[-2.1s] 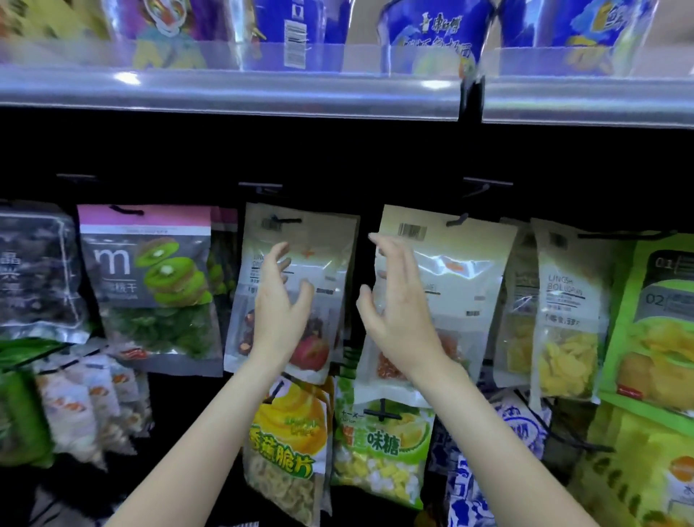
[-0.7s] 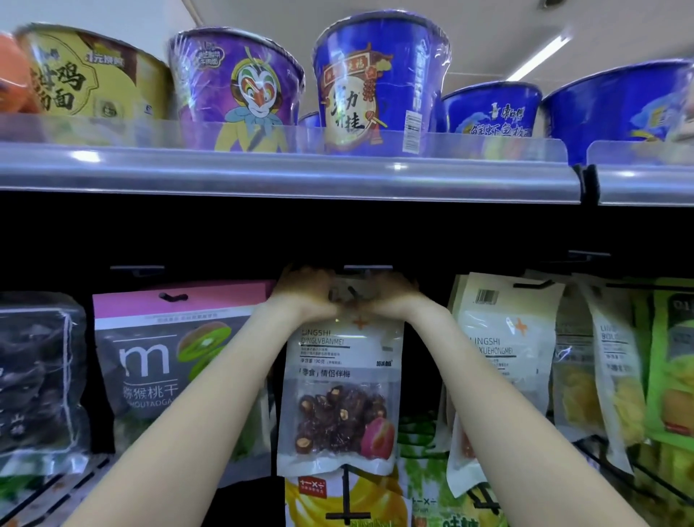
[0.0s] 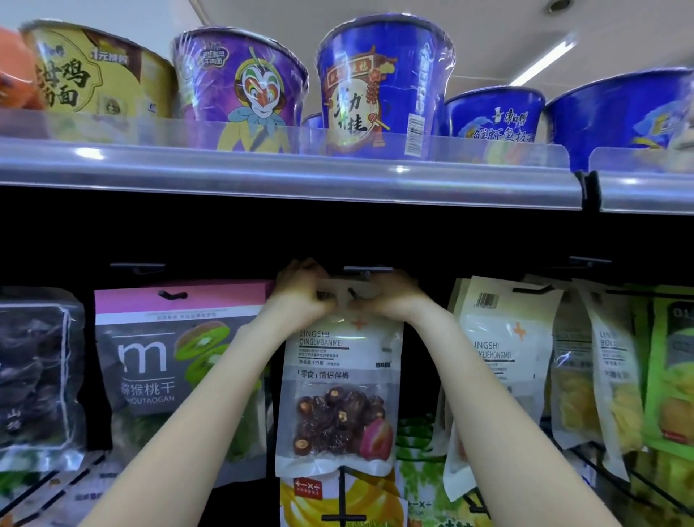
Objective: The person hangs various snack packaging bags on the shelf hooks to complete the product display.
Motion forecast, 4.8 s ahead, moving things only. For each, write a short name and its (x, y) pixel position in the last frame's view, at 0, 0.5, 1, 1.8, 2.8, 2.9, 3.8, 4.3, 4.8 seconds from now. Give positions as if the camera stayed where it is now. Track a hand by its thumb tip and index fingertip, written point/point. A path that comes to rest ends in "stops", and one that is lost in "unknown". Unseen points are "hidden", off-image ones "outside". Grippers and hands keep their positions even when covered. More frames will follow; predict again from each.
white bag of dark plums: (339, 379) (347, 374) (347, 374) (352, 389) (347, 383) (340, 385) (346, 386) (348, 376) (347, 371)
left hand: (336, 297)/(328, 286) (339, 292)/(329, 283) (311, 329)/(283, 270) (325, 437)/(291, 364) (324, 438)/(276, 352) (325, 414)/(276, 335) (313, 324)/(309, 288) (319, 482)/(302, 397) (314, 471)/(294, 391)
right hand: (345, 303)/(351, 291) (366, 295)/(367, 298) (382, 292)/(391, 283) (373, 381)/(426, 325) (362, 439)/(416, 346) (361, 414)/(422, 329) (393, 303)/(399, 261) (378, 483)/(386, 397) (374, 467)/(383, 391)

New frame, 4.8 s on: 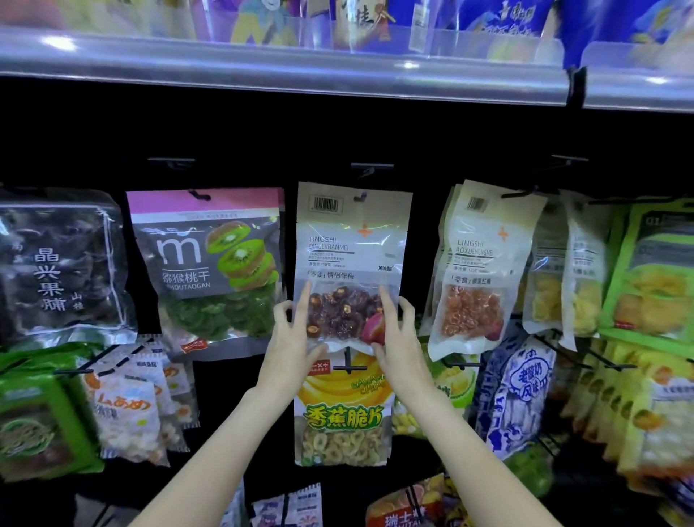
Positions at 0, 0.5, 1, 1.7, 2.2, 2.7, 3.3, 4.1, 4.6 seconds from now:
white bag of dark plums: (351, 269) (356, 274) (344, 262) (341, 267) (342, 270) (340, 266) (337, 263) (336, 255) (336, 255)
second white bag of dark plums: hidden (319, 246) (373, 255) (382, 273) (386, 300) (382, 296) (386, 291) (383, 292) hidden
left hand: (325, 343)/(307, 281) (405, 293)/(365, 225) (354, 291)/(348, 234) (342, 269)/(299, 230) (330, 251)/(299, 260) (310, 252)/(283, 253) (326, 320)/(271, 259) (312, 336)/(273, 269) (315, 327)/(273, 259)
right hand: (373, 341)/(382, 282) (406, 284)/(381, 276) (374, 265)/(402, 251) (387, 270)/(377, 278) (394, 275)/(381, 262) (383, 267)/(399, 246) (356, 307)/(367, 305) (341, 323)/(356, 315) (361, 311)/(352, 303)

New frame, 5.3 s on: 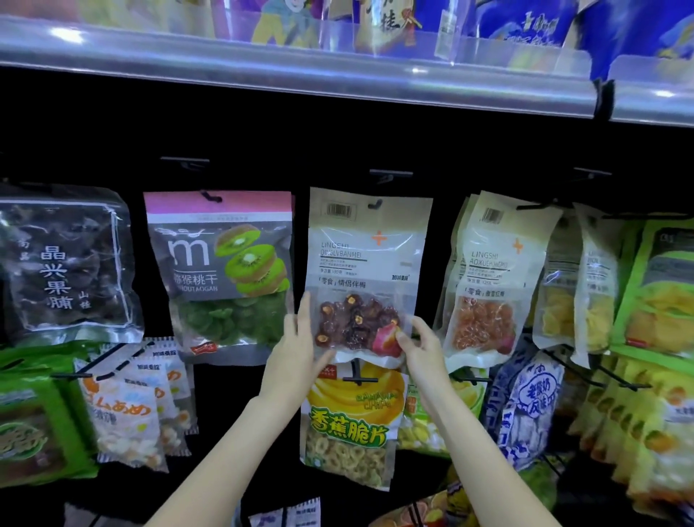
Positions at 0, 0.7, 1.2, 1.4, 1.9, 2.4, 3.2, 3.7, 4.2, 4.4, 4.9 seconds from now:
white bag of pineapple slices: (596, 283) (596, 283) (596, 283) (596, 283) (596, 283) (596, 283) (596, 283) (605, 279) (593, 280) (602, 279) (659, 291)
left hand: (336, 344)/(302, 287) (317, 358)/(296, 302) (317, 363)/(292, 308) (313, 362)/(296, 311) (357, 337)/(353, 299) (457, 334)/(479, 278) (564, 319)/(570, 272) (599, 317)/(604, 258) (572, 307)/(542, 255) (597, 303)/(555, 263) (619, 317)/(611, 276)
right hand: (396, 330)/(393, 315) (368, 335)/(397, 316) (368, 343)/(406, 316) (374, 348)/(416, 307) (438, 323)/(459, 276) (520, 306)/(540, 270) (632, 314)/(655, 277) (620, 309)/(631, 275) (614, 284)/(615, 265) (618, 284)/(620, 264) (671, 309)/(670, 274)

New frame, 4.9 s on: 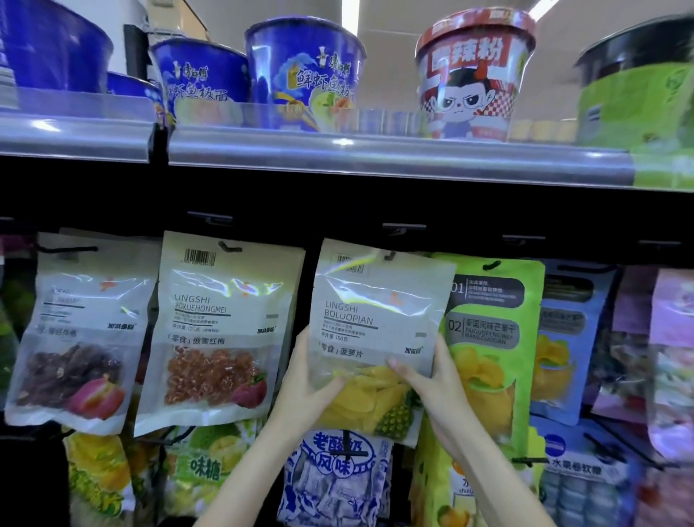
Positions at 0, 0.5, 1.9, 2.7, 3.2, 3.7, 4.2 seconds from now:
green dried mango pouch: (486, 353) (486, 353) (453, 351) (461, 352) (464, 351) (472, 346) (486, 345)
left hand: (349, 370)/(320, 324) (344, 381)/(326, 347) (431, 275)/(433, 256) (418, 263)/(412, 244) (406, 311)/(416, 273) (453, 374)/(424, 322) (436, 382)/(420, 340)
right hand: (388, 362)/(408, 321) (395, 370)/(401, 343) (504, 267)/(490, 264) (503, 263)/(492, 257) (516, 273)/(511, 263) (498, 349)/(509, 311) (554, 360)/(558, 329)

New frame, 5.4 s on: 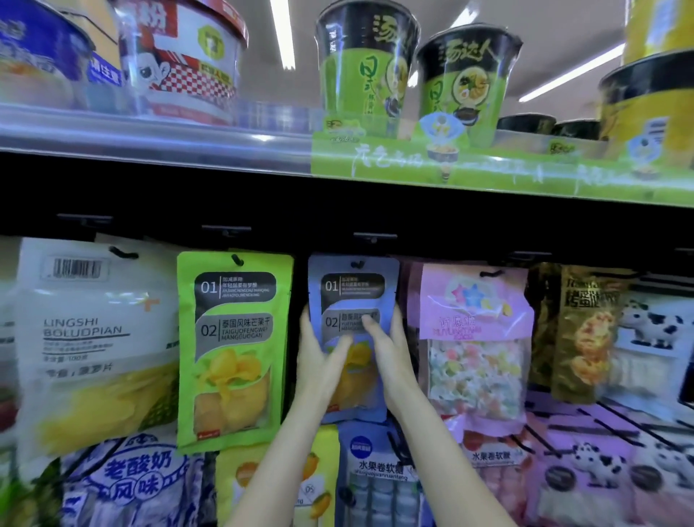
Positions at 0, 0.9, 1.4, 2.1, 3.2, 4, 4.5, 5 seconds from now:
yellow fruit candy bag: (266, 478) (266, 478) (266, 478) outside (276, 525) (282, 521) stops
blue-white yogurt candy bag: (130, 484) (130, 484) (130, 484) (130, 484) (130, 484) (130, 484) (124, 494) outside
left hand: (351, 331)/(314, 296) (341, 416)/(297, 360) (234, 515)/(203, 467) (253, 505)/(238, 458) (243, 484)/(239, 466) outside/(148, 520) (109, 480)/(76, 441) (75, 522)/(65, 480)
right hand: (370, 322)/(379, 298) (370, 376)/(391, 346) (325, 499)/(343, 448) (304, 496)/(321, 462) (326, 479)/(324, 457) outside/(289, 508) (160, 470)/(214, 435) (134, 515)/(178, 468)

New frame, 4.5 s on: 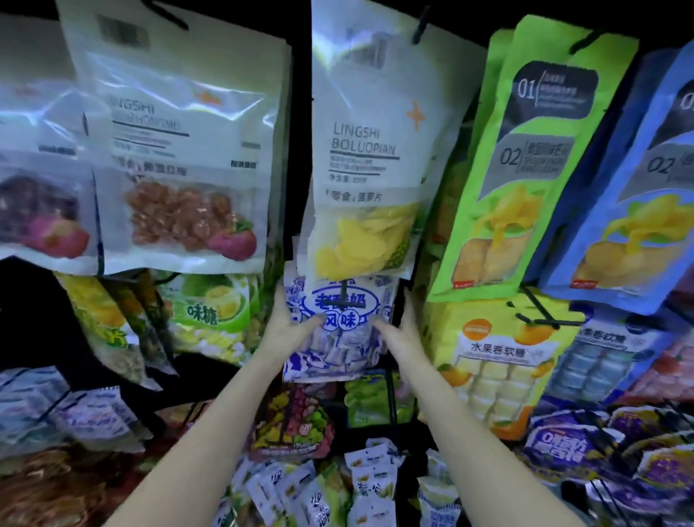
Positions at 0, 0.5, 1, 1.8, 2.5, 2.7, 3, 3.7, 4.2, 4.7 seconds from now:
blue-white yogurt candy bag: (338, 324) (337, 347) (339, 360) (320, 350) (327, 352) (327, 360) (332, 355) (329, 356) (324, 352) (324, 352)
second blue-white yogurt candy bag: hidden hidden hidden (306, 290) (314, 294) (296, 306) (303, 290) stops
left hand: (327, 311)/(284, 277) (315, 339)/(300, 306) (309, 359)/(300, 330) (268, 331)/(268, 312) (298, 318)/(295, 323) (281, 325)/(279, 330) (268, 327)/(273, 310) (294, 299)/(288, 282) (218, 343)/(213, 324) (182, 316)/(161, 279)
right hand: (369, 309)/(403, 286) (365, 341)/(395, 309) (382, 360)/(397, 335) (291, 380)/(314, 345) (313, 356)/(353, 331) (310, 365)/(350, 336) (328, 359)/(365, 329) (391, 300)/(414, 288) (310, 360)/(313, 336) (219, 288)/(268, 266)

